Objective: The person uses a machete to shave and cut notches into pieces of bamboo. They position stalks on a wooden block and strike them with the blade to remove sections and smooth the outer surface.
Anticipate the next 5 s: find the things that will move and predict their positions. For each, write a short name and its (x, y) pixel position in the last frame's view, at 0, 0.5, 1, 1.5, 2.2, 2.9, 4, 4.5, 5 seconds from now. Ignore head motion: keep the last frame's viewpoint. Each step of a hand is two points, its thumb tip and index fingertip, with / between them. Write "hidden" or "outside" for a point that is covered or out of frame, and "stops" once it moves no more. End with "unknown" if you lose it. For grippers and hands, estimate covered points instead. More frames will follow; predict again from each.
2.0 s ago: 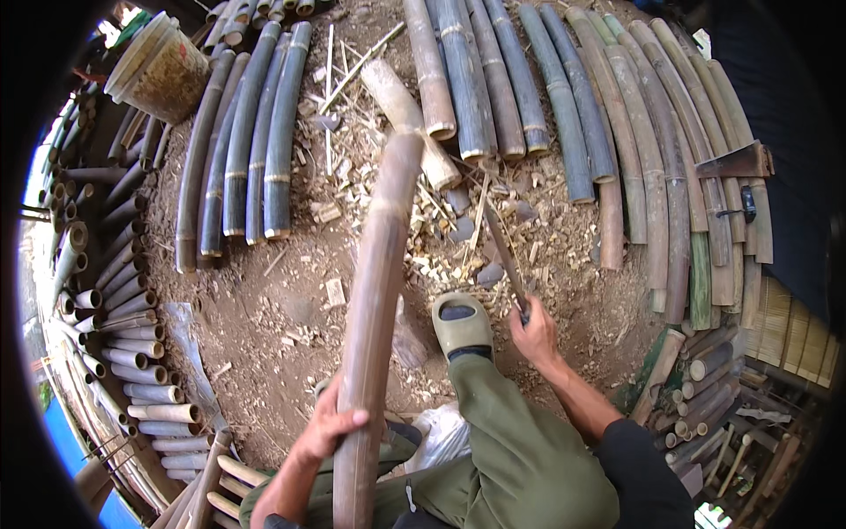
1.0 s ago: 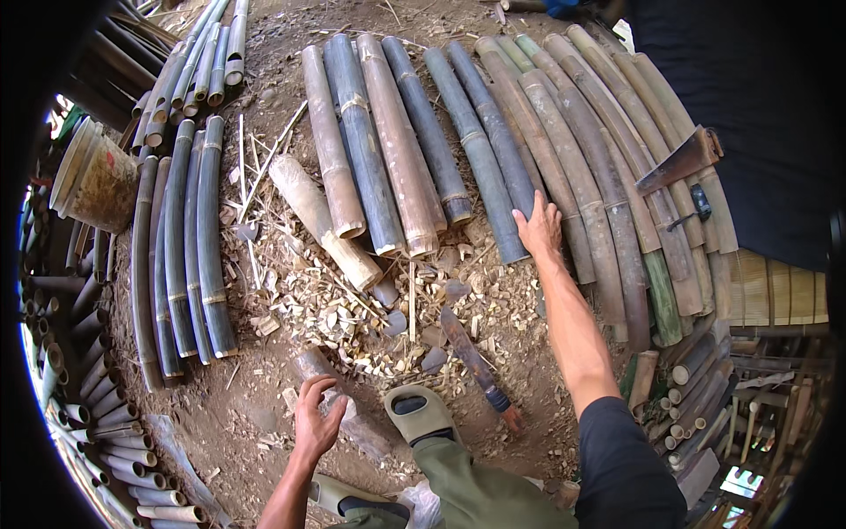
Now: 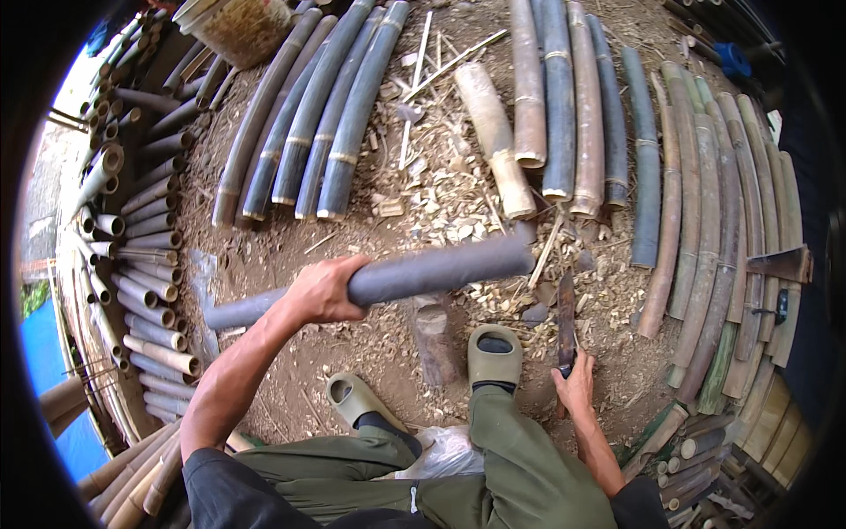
machete: (566, 324) (558, 304) (399, 297) (402, 303) (411, 302) (404, 301) (407, 290) (425, 305) (427, 289)
dark purple-gray bamboo section: (370, 283) (308, 312) stops
left hand: (362, 313)/(368, 268) (342, 339)/(349, 298) (351, 333)/(354, 307) (349, 329)/(353, 305) (352, 320)/(356, 302) (352, 312)/(355, 298) (348, 331)/(351, 311) (348, 317)/(352, 300) (349, 307)/(351, 293)
right hand: (555, 373)/(580, 346) (561, 380)/(570, 349) (448, 347)/(459, 322) (452, 336)/(460, 315) (461, 333)/(468, 315) (454, 333)/(463, 313) (454, 333)/(462, 316) (454, 330)/(458, 308) (465, 323)/(474, 307)

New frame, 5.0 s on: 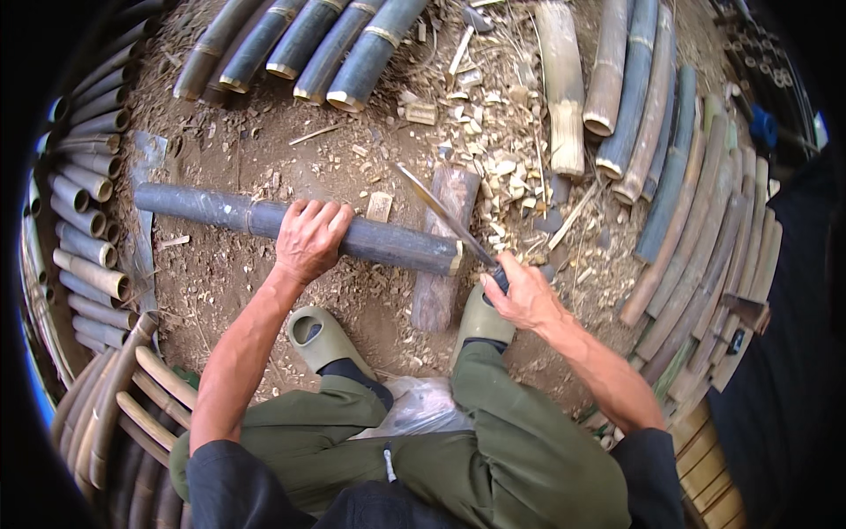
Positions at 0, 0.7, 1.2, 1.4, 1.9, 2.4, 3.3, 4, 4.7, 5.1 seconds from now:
machete: (455, 225) (461, 242) (439, 227) (450, 242) (444, 218) (458, 240) (441, 234) (448, 235) (424, 217) (537, 219)
left hand: (337, 225)/(345, 208) (329, 259)/(343, 223) (329, 262)/(337, 236) (334, 255)/(341, 231) (336, 241)/(344, 227) (343, 240)/(349, 222) (335, 247)/(346, 223) (343, 236)/(349, 216) (335, 254)/(338, 231) (263, 245)/(267, 205)
right hand: (483, 272)/(495, 256) (491, 294)/(503, 280) (478, 287)/(487, 267) (481, 281)/(495, 267) (479, 293)/(491, 273) (482, 295)/(494, 273) (483, 285)/(495, 268) (487, 283)/(501, 268) (475, 299)/(493, 274) (540, 294)/(547, 285)

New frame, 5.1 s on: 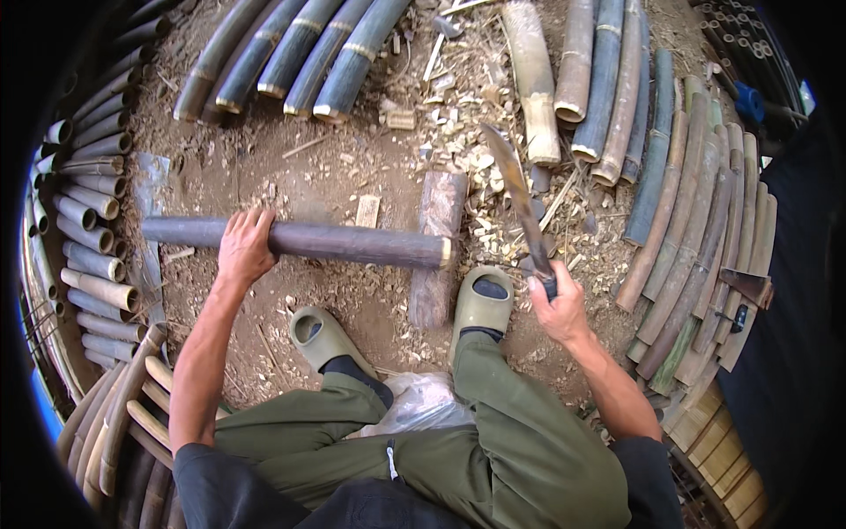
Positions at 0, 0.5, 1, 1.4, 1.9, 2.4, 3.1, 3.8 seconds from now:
machete: (522, 209) (501, 225) (457, 250) (462, 267) (420, 225) (462, 275) (421, 216) (418, 211)
dark purple-gray bamboo section: (296, 239) (237, 209) (308, 259) (303, 258) (300, 259) (303, 264) (303, 233) (301, 240)
left hand: (268, 249)/(271, 212) (180, 147)/(199, 152) (295, 225)/(242, 202) (343, 282)/(341, 257) (341, 279)/(341, 252) (342, 277)/(349, 251) (333, 258)/(346, 231) (340, 245)/(347, 229)
right hand: (530, 280)/(537, 271) (533, 261)/(544, 246) (493, 314)/(504, 294) (474, 291)/(490, 279) (462, 285)/(471, 269) (468, 291)/(482, 278) (464, 309)/(476, 283) (458, 301)/(468, 277)

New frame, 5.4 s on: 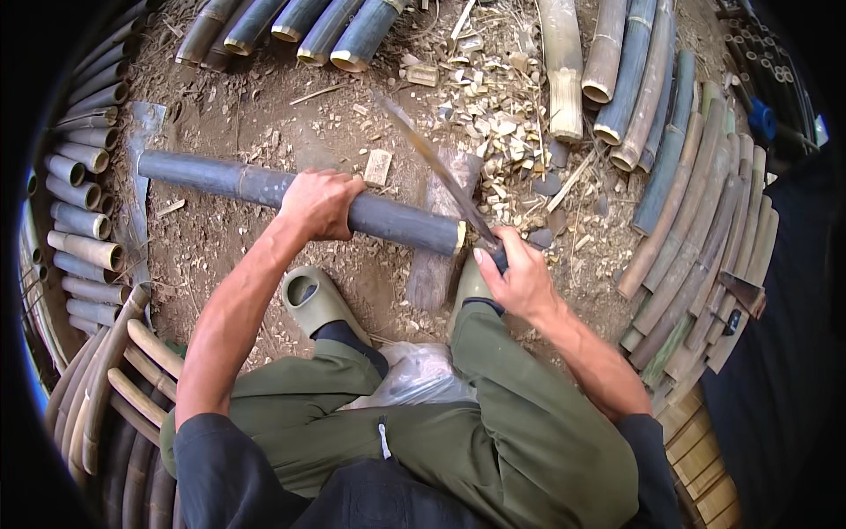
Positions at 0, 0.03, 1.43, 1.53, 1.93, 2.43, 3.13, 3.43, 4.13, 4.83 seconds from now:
machete: (443, 175) (456, 158) (470, 219) (465, 205) (458, 205) (434, 169) (456, 206) (434, 161) (449, 171) (448, 193)
dark purple-gray bamboo section: (303, 196) (304, 198) (305, 200) (306, 196) (302, 200) (299, 204) (303, 204) (300, 209) (304, 209) (298, 215)
left hand: (340, 225)/(351, 198) (341, 224)/(352, 197) (337, 226)/(349, 200) (338, 221)/(348, 197) (343, 215)/(354, 196) (344, 217)/(353, 193) (346, 229)/(354, 196) (339, 235)/(349, 200) (344, 222)/(355, 201) (351, 213)/(358, 195)
right hand: (478, 255)/(491, 237) (479, 256)/(493, 238) (487, 263)/(499, 248) (493, 260)/(506, 251) (490, 258)/(501, 245) (478, 265)/(493, 247) (491, 261)/(504, 252) (482, 261)/(496, 242) (487, 256)/(501, 240) (497, 259)/(510, 248)

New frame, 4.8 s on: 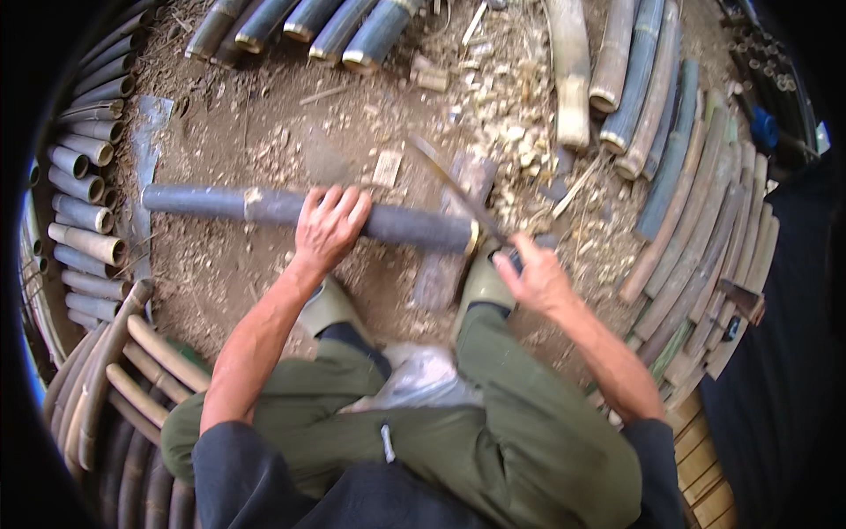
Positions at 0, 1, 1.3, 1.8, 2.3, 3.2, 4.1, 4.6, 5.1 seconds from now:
machete: (460, 196) (678, 351) (630, 408) (644, 379) (639, 385) (661, 365) (622, 403) (624, 413) (625, 421)
dark purple-gray bamboo section: (309, 213) (607, 391) (627, 393) (632, 396) (632, 406) (604, 373) (623, 398) (613, 389) (613, 388)
left hand: (362, 213)/(371, 195) (451, 429)/(445, 355) (483, 433)/(479, 347) (487, 436)/(479, 366) (480, 430)/(477, 389) (458, 387)/(453, 382) (477, 399)/(475, 387) (467, 381)/(475, 386) (465, 375)/(480, 384)
right hand: (506, 262)/(519, 252) (581, 333)/(590, 330) (550, 339)/(557, 335) (554, 327)/(564, 327) (555, 317)/(562, 316) (549, 309)/(555, 312) (548, 322)/(558, 321) (547, 324)/(555, 318) (542, 331)/(553, 324)

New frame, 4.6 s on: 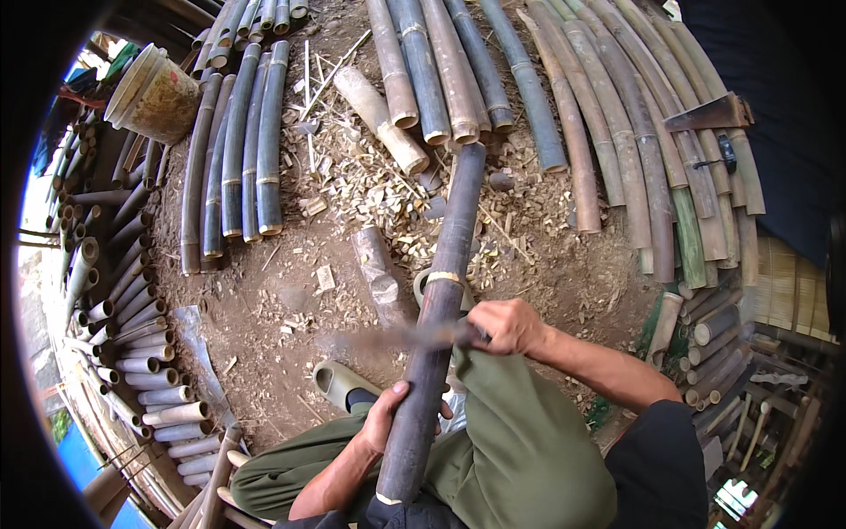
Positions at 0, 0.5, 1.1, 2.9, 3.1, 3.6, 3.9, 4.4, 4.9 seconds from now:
machete: (410, 337) (409, 343) (461, 291) (525, 197) stops
thick brown bamboo section: (449, 63) (449, 63) (449, 63) (449, 63) (449, 63) (437, 27) outside stops
dark purple-gray bamboo section: (435, 324) (434, 323) (439, 323) (466, 75) (475, 46) (466, 38) (460, 28) stops
blue-green bamboo section: (529, 79) (529, 79) (529, 79) (529, 79) (529, 79) (529, 79) (529, 79) (537, 87) (400, 137)
thick dark blue bamboo section: (422, 63) (422, 63) (422, 63) (422, 63) (422, 63) (414, 46) (403, 28) (409, 21) (409, 21)
left hand: (395, 383)/(441, 390) (394, 380)/(439, 386) (395, 376)/(441, 385) (489, 145)/(458, 135) (487, 133)/(443, 103) (452, 149)/(436, 98) (434, 127)/(416, 78) (400, 191)/(382, 143) (423, 116)/(402, 121)
right hand: (471, 309)/(481, 300) (464, 317)/(483, 306) (472, 307)/(484, 300) (501, 215)/(513, 189) (489, 143)/(517, 113) (500, 107)/(517, 133) (482, 103)/(487, 111) (551, 146)/(563, 146) (448, 291)/(446, 239)

